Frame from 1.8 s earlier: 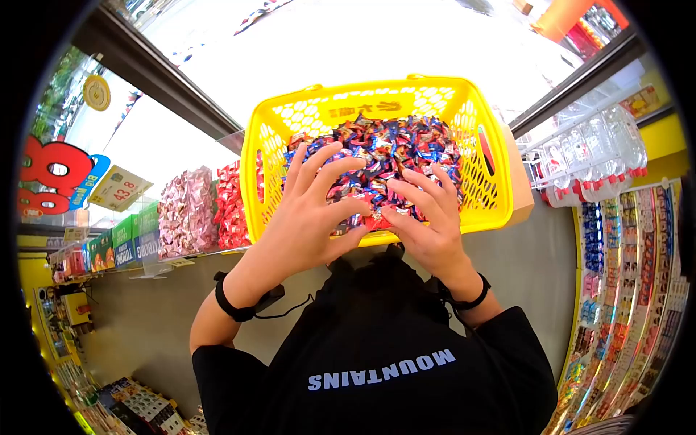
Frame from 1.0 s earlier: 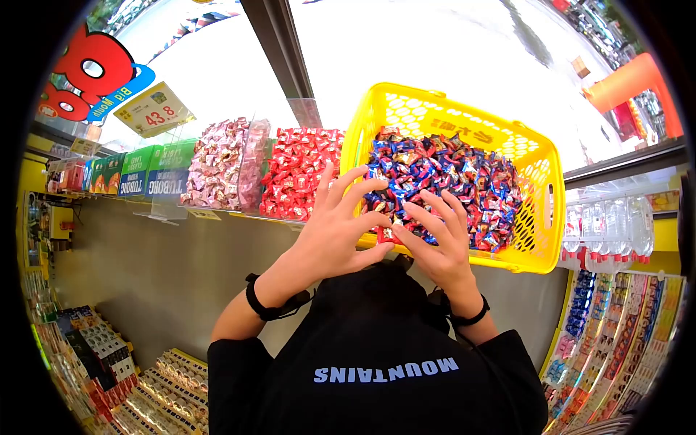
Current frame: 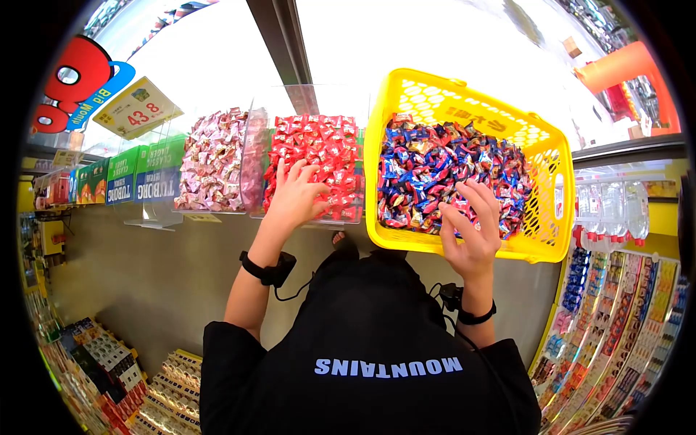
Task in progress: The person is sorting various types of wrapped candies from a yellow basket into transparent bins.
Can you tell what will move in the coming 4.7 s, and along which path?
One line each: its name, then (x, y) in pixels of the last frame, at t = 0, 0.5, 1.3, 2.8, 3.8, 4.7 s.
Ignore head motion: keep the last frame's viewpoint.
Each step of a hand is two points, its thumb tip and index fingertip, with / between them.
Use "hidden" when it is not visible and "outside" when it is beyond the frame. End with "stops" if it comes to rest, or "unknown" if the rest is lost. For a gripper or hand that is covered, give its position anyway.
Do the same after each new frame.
left hand: (324, 206)/(323, 193) (364, 190)/(376, 164) (543, 210)/(555, 202) (498, 216)/(509, 189) (496, 232)/(500, 215) (530, 214)/(534, 204)
right hand: (449, 216)/(444, 206) (443, 231)/(447, 217) (567, 219)/(575, 210) (563, 216)/(573, 204) (564, 217)/(573, 205) (553, 232)/(561, 219)

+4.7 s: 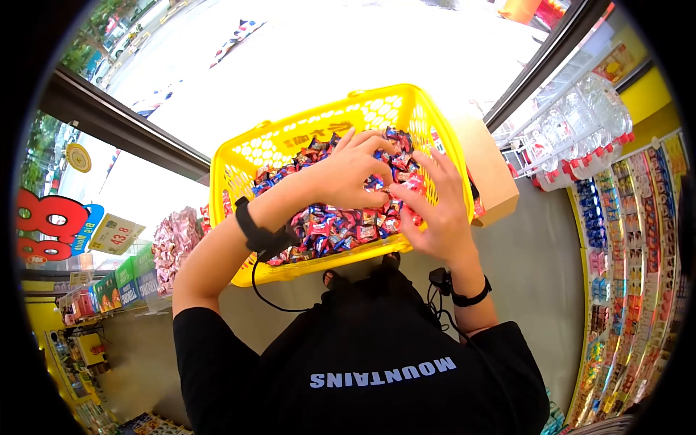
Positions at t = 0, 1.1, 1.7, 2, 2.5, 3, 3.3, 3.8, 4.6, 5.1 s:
red wrapped candy: (389, 192) (251, 258) (200, 253) (213, 261) hidden hidden hidden hidden hidden hidden
red wrapped candy: hidden hidden hidden hidden hidden hidden hidden hidden (415, 198) (398, 199)
left hand: (379, 198)/(383, 184) (245, 264)/(239, 259) (201, 255)/(194, 255) (215, 265)/(210, 265) (238, 259)/(234, 252) (197, 234)/(187, 204) (319, 141)/(339, 102) (417, 198)/(419, 181) (408, 205)/(408, 193) (388, 212)/(389, 191)
right hand: (409, 204)/(400, 186) (262, 257)/(253, 250) (271, 236)/(265, 230) (272, 235)/(264, 228) (270, 237)/(263, 230) (297, 237)/(293, 225) (418, 188)/(420, 174) (439, 186)/(441, 167) (439, 185)/(444, 170) (405, 210)/(407, 186)

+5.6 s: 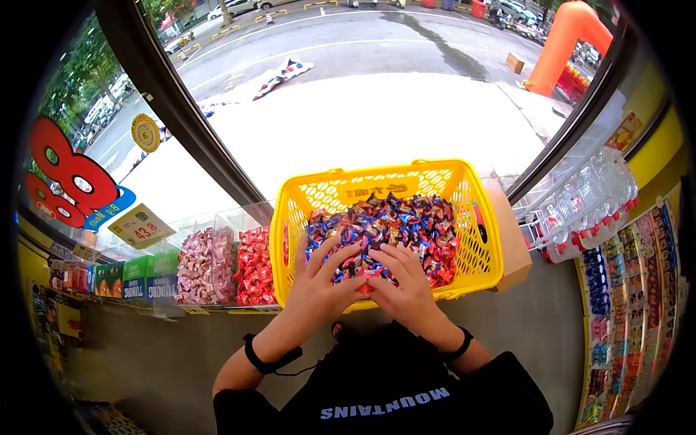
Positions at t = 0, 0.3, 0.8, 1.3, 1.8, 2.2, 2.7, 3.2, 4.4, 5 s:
red wrapped candy: (367, 288) (324, 297) (295, 298) (230, 274) (231, 280) hidden hidden hidden hidden hidden
red wrapped candy: hidden hidden hidden hidden hidden hidden hidden hidden (454, 240) (478, 255)
left hand: (361, 295)/(362, 281) (320, 300)/(317, 294) (295, 303)/(289, 292) (230, 275)/(225, 274) (230, 280)/(226, 279) (235, 273)/(228, 257) (281, 278)/(281, 264) (377, 246)/(389, 221) (451, 245)/(450, 238) (469, 258)/(477, 253)
right hand: (370, 290)/(373, 279) (328, 299)/(326, 289) (303, 300)/(297, 293) (310, 283)/(306, 273) (315, 281)/(311, 270) (316, 281)/(315, 271) (360, 285)/(358, 271) (474, 254)/(476, 243) (475, 241)/(482, 221) (467, 256)/(473, 236)

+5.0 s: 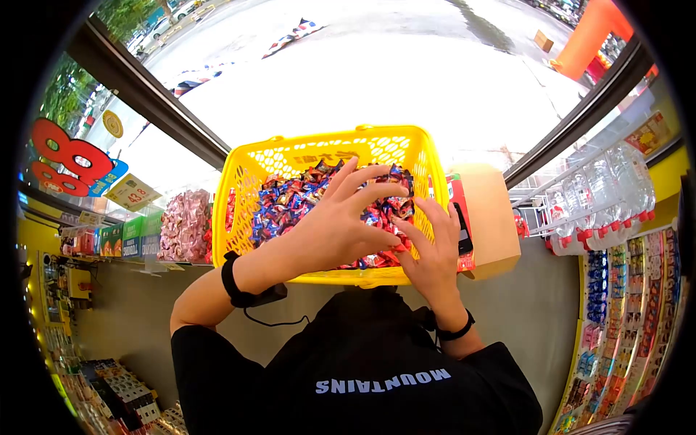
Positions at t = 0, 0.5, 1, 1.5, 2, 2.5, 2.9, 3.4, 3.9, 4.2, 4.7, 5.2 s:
red wrapped candy: (400, 246) (363, 271) (278, 268) (216, 243) (236, 245) hidden hidden hidden hidden hidden hidden hidden
left hand: (381, 249)/(390, 245) (348, 269)/(354, 263) (266, 268)/(264, 261) (217, 243)/(212, 242) (234, 245)/(231, 243) (209, 226)/(205, 216) (246, 238)/(242, 213) stops
right hand: (395, 243)/(401, 221) (370, 269)/(364, 258) (297, 266)/(288, 258) (273, 247)/(271, 237) (275, 246)/(274, 235) (268, 249)/(267, 239) (343, 253)/(340, 224) (401, 250)/(396, 224) (400, 266)/(395, 245) (399, 266)/(400, 239) (408, 251)/(408, 237) (402, 253)/(402, 238)

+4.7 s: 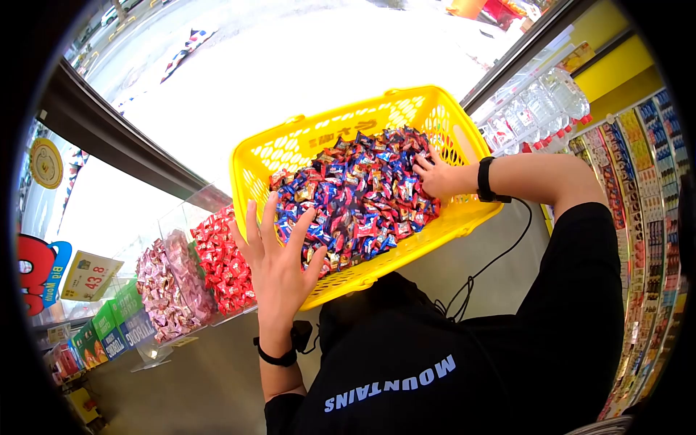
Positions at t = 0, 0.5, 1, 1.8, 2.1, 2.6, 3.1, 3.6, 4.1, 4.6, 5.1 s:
red wrapped candy: hidden hidden (390, 225) (340, 260) (343, 261) (332, 274) (218, 294) (267, 285) hidden hidden hidden
left hand: (318, 250)/(309, 215) (317, 248)/(308, 212) (323, 251)/(312, 223) (331, 266)/(331, 258) (332, 268)/(335, 261) (320, 285)/(316, 283) (220, 298)/(216, 299) (265, 289)/(262, 286) (240, 280)/(235, 263) (428, 172)/(449, 144) (428, 218)/(431, 200)
right hand: (441, 201)/(433, 189) (441, 203)/(429, 192) (395, 227)/(400, 214) (346, 268)/(343, 253) (351, 265)/(353, 256) (345, 264)/(335, 257) (346, 246)/(337, 231) (349, 237)/(345, 223) (347, 243)/(342, 233) (471, 185)/(473, 171) (475, 173)/(478, 158)

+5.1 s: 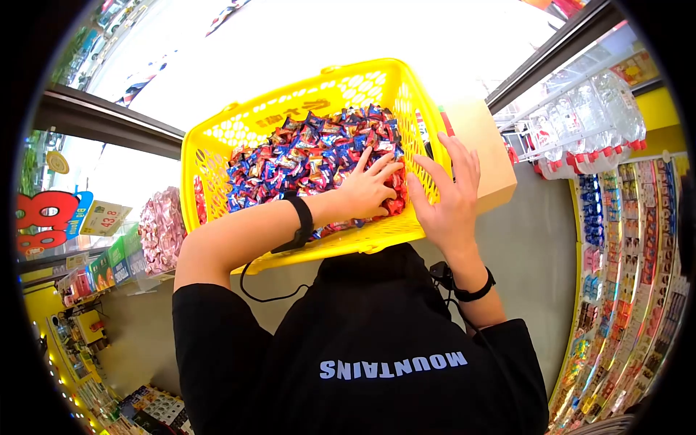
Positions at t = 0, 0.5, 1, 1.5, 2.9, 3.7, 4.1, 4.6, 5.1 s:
red wrapped candy: hidden (400, 179) (381, 198) (334, 257) (218, 240) hidden hidden hidden hidden
left hand: (385, 214)/(395, 194) (395, 190)/(392, 176) (377, 211)/(374, 192) (336, 265)/(325, 251) (220, 246)/(211, 232) (254, 198)/(262, 162) (368, 175)/(388, 141) (370, 184)/(372, 163) (371, 176)/(369, 171)
right hand: (411, 177)/(418, 157) (417, 175)/(421, 157) (385, 201)/(389, 187) (348, 257)/(346, 248) (261, 230)/(255, 217) (387, 197)/(383, 181) (414, 182)/(414, 160) (412, 174)/(414, 147) (415, 172)/(418, 149)

